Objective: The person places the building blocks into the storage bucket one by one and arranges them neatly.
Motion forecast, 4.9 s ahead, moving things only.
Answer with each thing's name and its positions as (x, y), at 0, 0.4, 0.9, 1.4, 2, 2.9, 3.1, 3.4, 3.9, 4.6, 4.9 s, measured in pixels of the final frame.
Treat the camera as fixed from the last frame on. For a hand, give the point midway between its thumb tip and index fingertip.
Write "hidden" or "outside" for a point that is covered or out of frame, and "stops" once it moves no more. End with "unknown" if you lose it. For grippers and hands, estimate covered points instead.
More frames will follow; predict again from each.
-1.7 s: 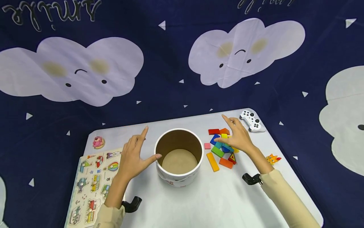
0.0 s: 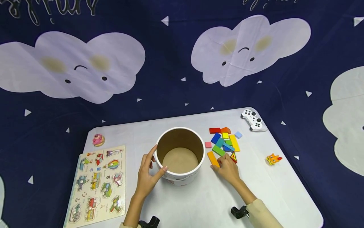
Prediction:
long yellow-orange block: (213, 160) (213, 159) (216, 154) (215, 145) (209, 134) (190, 138) (185, 139) (179, 143) (175, 145) (171, 153) (171, 156)
right hand: (215, 165) (217, 164) (219, 159) (220, 150) (215, 138) (197, 139) (194, 140) (188, 142) (183, 143) (174, 151) (176, 151)

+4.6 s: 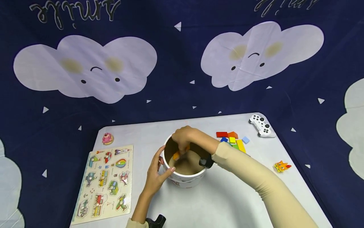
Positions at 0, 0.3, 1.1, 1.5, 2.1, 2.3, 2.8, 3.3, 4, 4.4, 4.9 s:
long yellow-orange block: (178, 155) (178, 157) (192, 160) stops
red and yellow triangular sign block: (240, 162) (240, 162) (240, 162) (240, 162) (240, 162) (240, 162) (241, 160) (241, 160) (242, 160) (244, 158) (236, 152)
right hand: (181, 152) (183, 153) (184, 151) (205, 137) (231, 152) (237, 155) (241, 161) (242, 166) (242, 164) (244, 164) (236, 157)

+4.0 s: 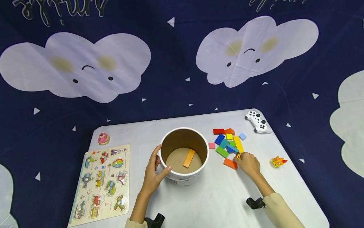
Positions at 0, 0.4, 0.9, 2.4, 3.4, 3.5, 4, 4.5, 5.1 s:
red and yellow triangular sign block: (239, 157) (240, 156) (233, 149) (214, 131) (196, 135) (194, 136) (186, 141) (181, 144) (183, 151)
right hand: (239, 161) (241, 160) (233, 154) (215, 135) (199, 139) (198, 141) (193, 143) (187, 145) (181, 150)

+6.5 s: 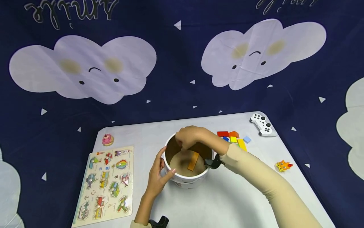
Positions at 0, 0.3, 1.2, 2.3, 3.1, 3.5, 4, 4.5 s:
red-orange rectangular block: (235, 168) (235, 168) (235, 168) (235, 166) (230, 154) (227, 146) (221, 138) (215, 138)
right hand: (184, 151) (195, 138) (234, 162) (236, 166) (231, 156) (229, 146) (223, 140) (217, 141)

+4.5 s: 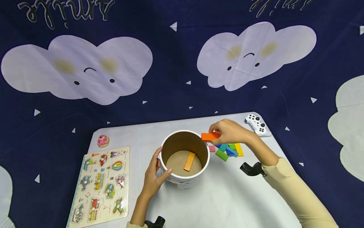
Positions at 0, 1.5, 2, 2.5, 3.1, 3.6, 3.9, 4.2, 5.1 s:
red-orange rectangular block: (210, 137) (183, 148) (181, 153) (179, 156) (177, 157) (179, 168) stops
right hand: (213, 141) (189, 148) (186, 151) (183, 154) (180, 156) (176, 156) (181, 149) (191, 137) (221, 153)

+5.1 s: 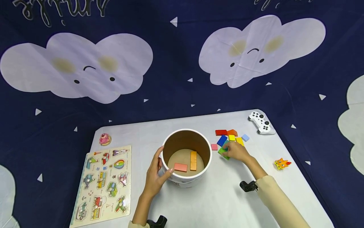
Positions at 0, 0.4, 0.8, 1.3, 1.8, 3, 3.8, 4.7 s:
green rectangular block: (224, 153) (223, 152) (223, 152) (223, 153) (221, 150) (213, 136) (199, 143) (182, 150)
right hand: (223, 152) (224, 154) (225, 155) (225, 155) (225, 151) (218, 137) (205, 142) (190, 148)

